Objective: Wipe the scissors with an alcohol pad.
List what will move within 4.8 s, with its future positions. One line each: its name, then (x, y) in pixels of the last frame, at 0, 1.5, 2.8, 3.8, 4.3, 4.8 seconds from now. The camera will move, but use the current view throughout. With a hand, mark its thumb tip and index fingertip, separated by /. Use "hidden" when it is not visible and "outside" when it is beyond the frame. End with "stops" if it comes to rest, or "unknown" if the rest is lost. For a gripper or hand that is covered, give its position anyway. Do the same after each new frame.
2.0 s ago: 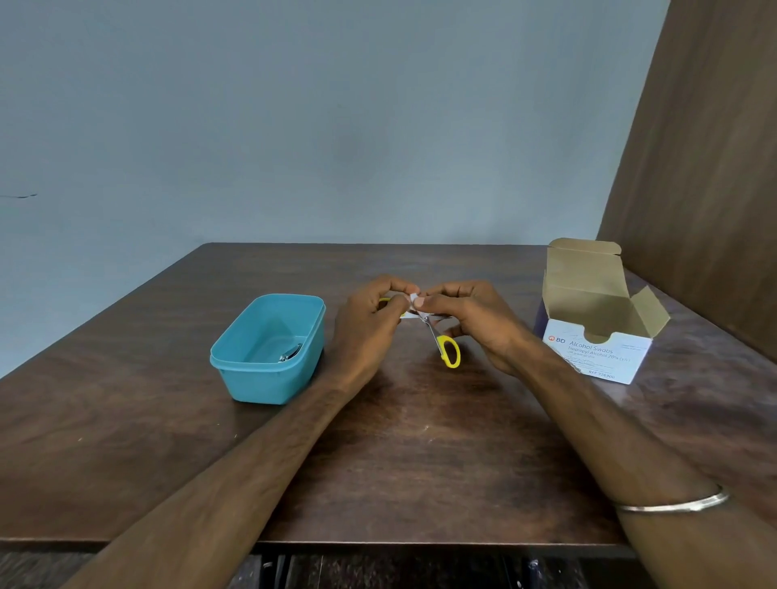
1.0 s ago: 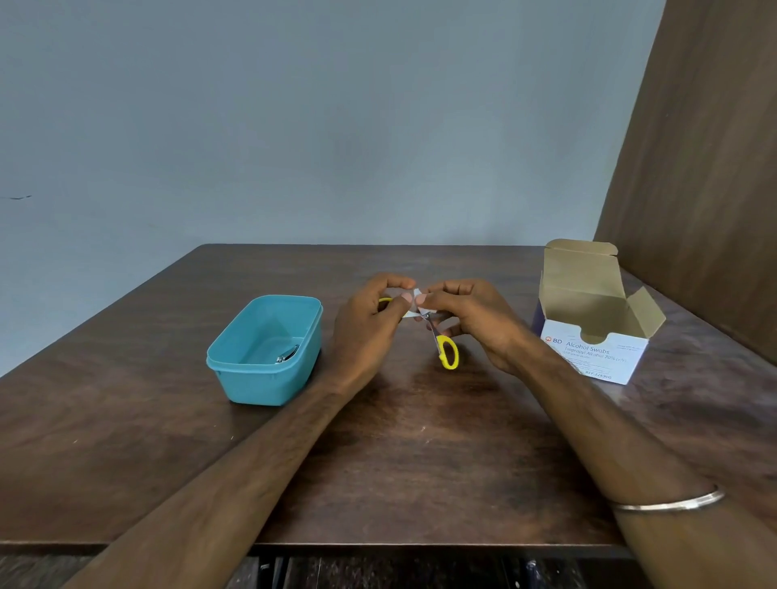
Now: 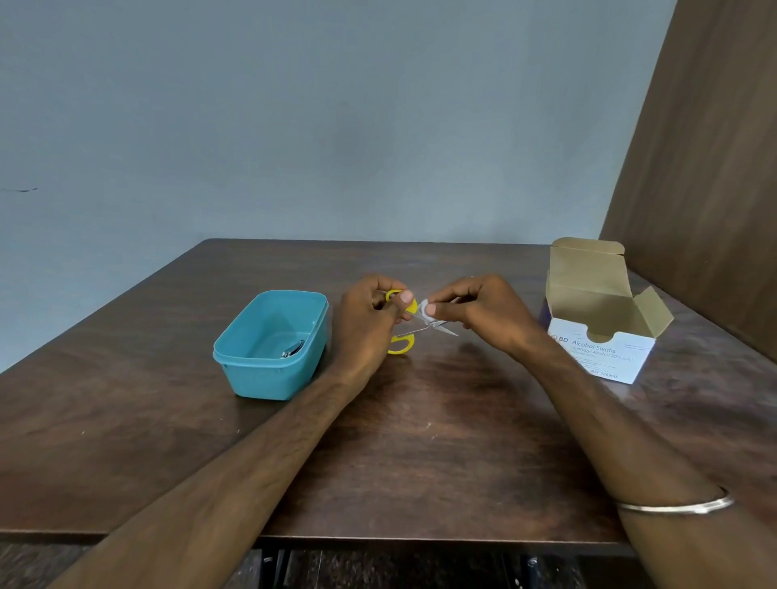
yellow-handled scissors: (430, 324) (423, 331) (421, 330) (440, 296) (427, 307) (438, 318)
white alcohol pad: (425, 310) (423, 323) (422, 327) (449, 296) (443, 320) (443, 265)
left hand: (406, 290)/(406, 292) (410, 296)/(405, 296) (408, 297)/(406, 297) (425, 290)/(417, 266) (423, 282)/(413, 258) (414, 278)/(409, 272)
right hand: (428, 309)/(427, 302) (424, 324)/(426, 325) (418, 320)/(419, 324) (446, 304)/(444, 307) (437, 315)/(436, 324) (448, 262)/(439, 268)

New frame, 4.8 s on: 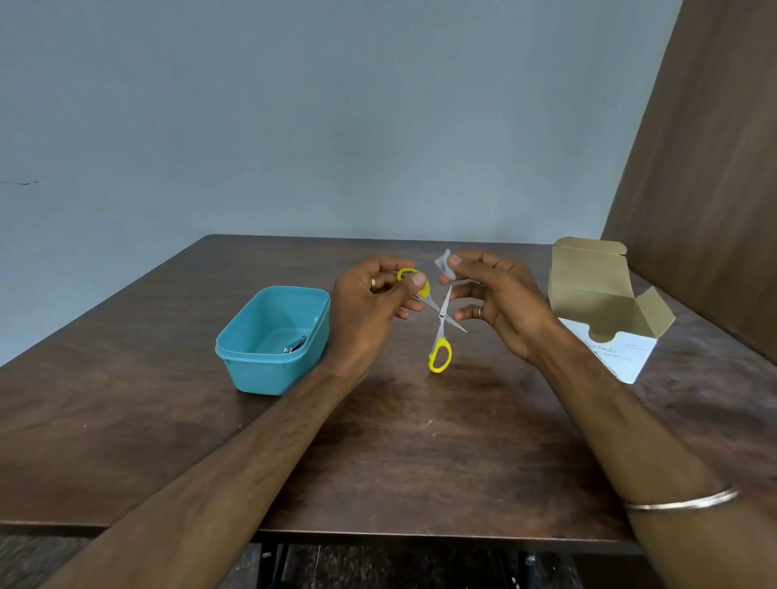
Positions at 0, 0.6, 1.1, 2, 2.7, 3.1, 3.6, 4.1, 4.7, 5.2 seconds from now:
yellow-handled scissors: (441, 316) (437, 332) (430, 324) (421, 331) (419, 331) (418, 328) (418, 325) (437, 283) (423, 297) (429, 316)
white alcohol pad: (446, 264) (447, 267) (426, 311) (423, 326) (419, 325) (420, 321) (418, 318) (442, 281) (465, 279) (425, 289)
left hand: (417, 276)/(412, 269) (431, 293)/(428, 285) (404, 286)/(399, 285) (405, 287)/(401, 287) (404, 288)/(397, 289) (404, 284)/(396, 283) (402, 282)/(394, 280) (406, 281)/(407, 282) (392, 270)/(393, 271) (410, 279)/(414, 277)
right hand: (451, 261)/(442, 266) (454, 264)/(445, 270) (427, 307)/(429, 311) (417, 321)/(423, 323) (417, 320)/(422, 326) (417, 315)/(422, 322) (416, 313)/(420, 320) (442, 279)/(435, 285) (465, 278)/(463, 282) (430, 287)/(429, 286)

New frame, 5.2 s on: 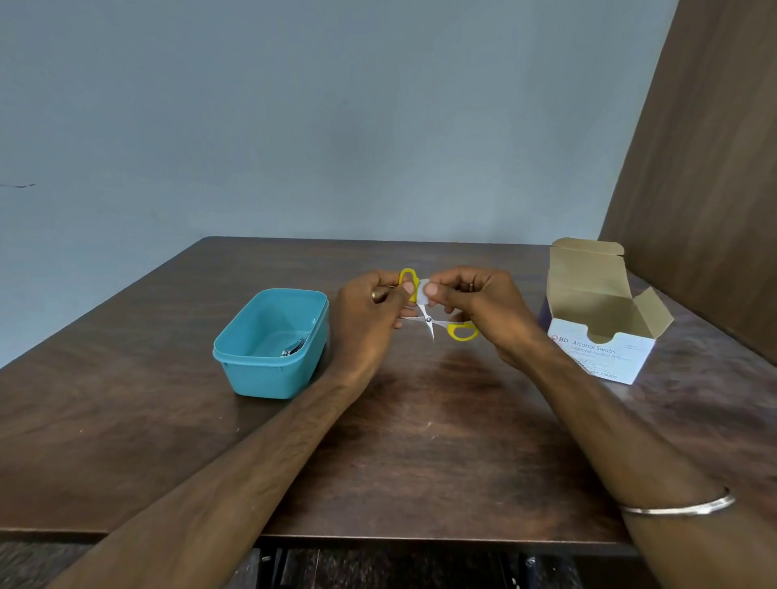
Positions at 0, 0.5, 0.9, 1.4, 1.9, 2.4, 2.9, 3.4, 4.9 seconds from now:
yellow-handled scissors: (427, 318) (424, 322) (423, 324) (421, 328) (414, 325) (413, 325) (411, 323) (425, 335) (404, 261)
white alcohol pad: (424, 290) (421, 303) (421, 305) (417, 317) (430, 334) (433, 336) (433, 315) (428, 281) (427, 285)
right hand: (428, 288)/(427, 287) (422, 299)/(422, 301) (422, 301)/(421, 302) (418, 312)/(420, 315) (428, 329)/(432, 330) (432, 332)/(434, 332) (431, 312)/(434, 315) (426, 291)/(421, 290) (424, 284)/(423, 303)

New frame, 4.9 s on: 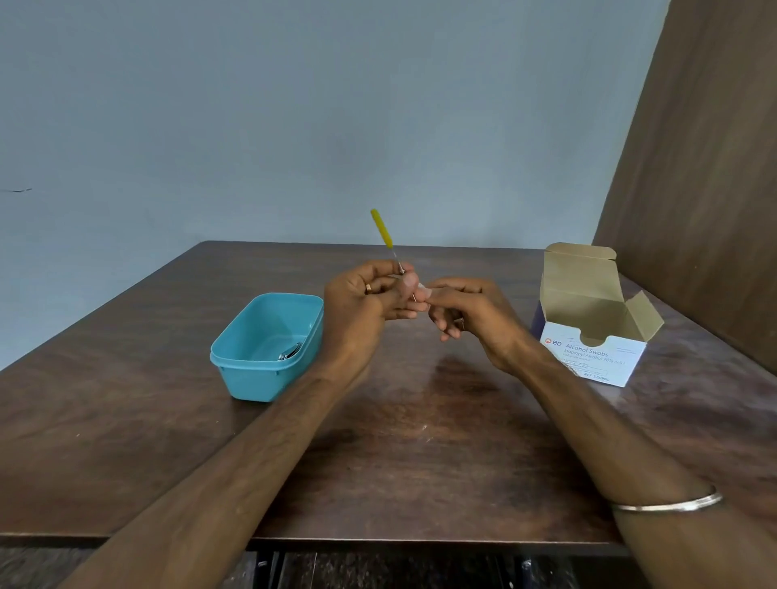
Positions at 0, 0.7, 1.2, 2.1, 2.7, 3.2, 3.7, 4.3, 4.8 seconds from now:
yellow-handled scissors: (399, 266) (395, 272) (430, 291) (410, 282) (401, 273) (383, 271) (412, 293) (429, 294) (424, 289)
white alcohol pad: (422, 289) (436, 286) (471, 264) (419, 310) (415, 313) (430, 291) (445, 261) (440, 270) (454, 266)
left hand: (412, 277)/(411, 270) (390, 261)/(400, 284) (425, 291)/(426, 291) (401, 285)/(409, 283) (392, 278)/(398, 276) (381, 272)/(377, 268) (413, 290)/(411, 282) (431, 311)/(438, 314) (425, 307)/(421, 322)
right hand: (419, 289)/(418, 307) (436, 281)/(434, 300) (466, 250)/(471, 278) (414, 302)/(411, 314) (415, 305)/(404, 315) (431, 274)/(419, 298) (449, 257)/(429, 269) (447, 257)/(430, 281) (458, 254)/(447, 270)

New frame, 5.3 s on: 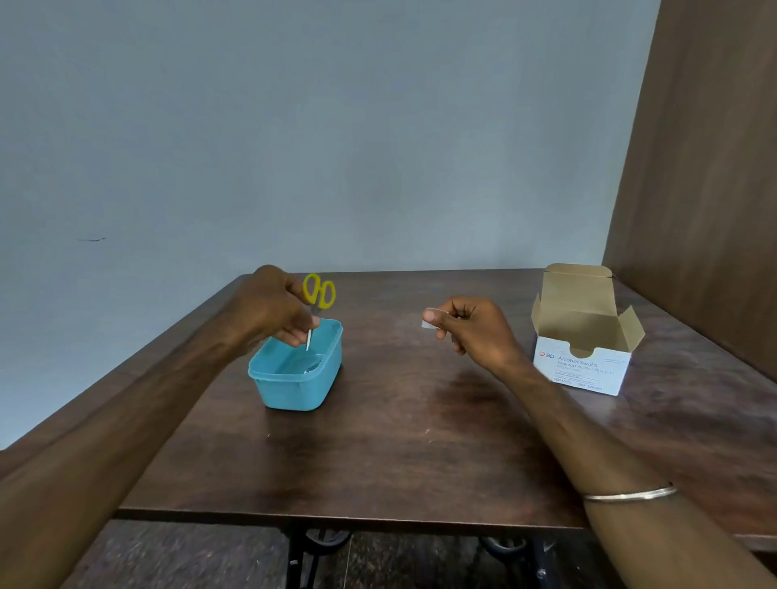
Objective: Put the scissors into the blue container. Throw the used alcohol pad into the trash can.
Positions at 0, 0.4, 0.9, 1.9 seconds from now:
yellow-handled scissors: (316, 308) (317, 351) (312, 363) hidden
white alcohol pad: (429, 322) (430, 322) (435, 313) outside
left hand: (314, 326)/(309, 311) (305, 363)/(307, 355) (336, 323)/(337, 303) (774, 533)/(733, 502)
right hand: (426, 309)/(435, 329) (427, 313)/(437, 331) (435, 315)/(439, 321) outside

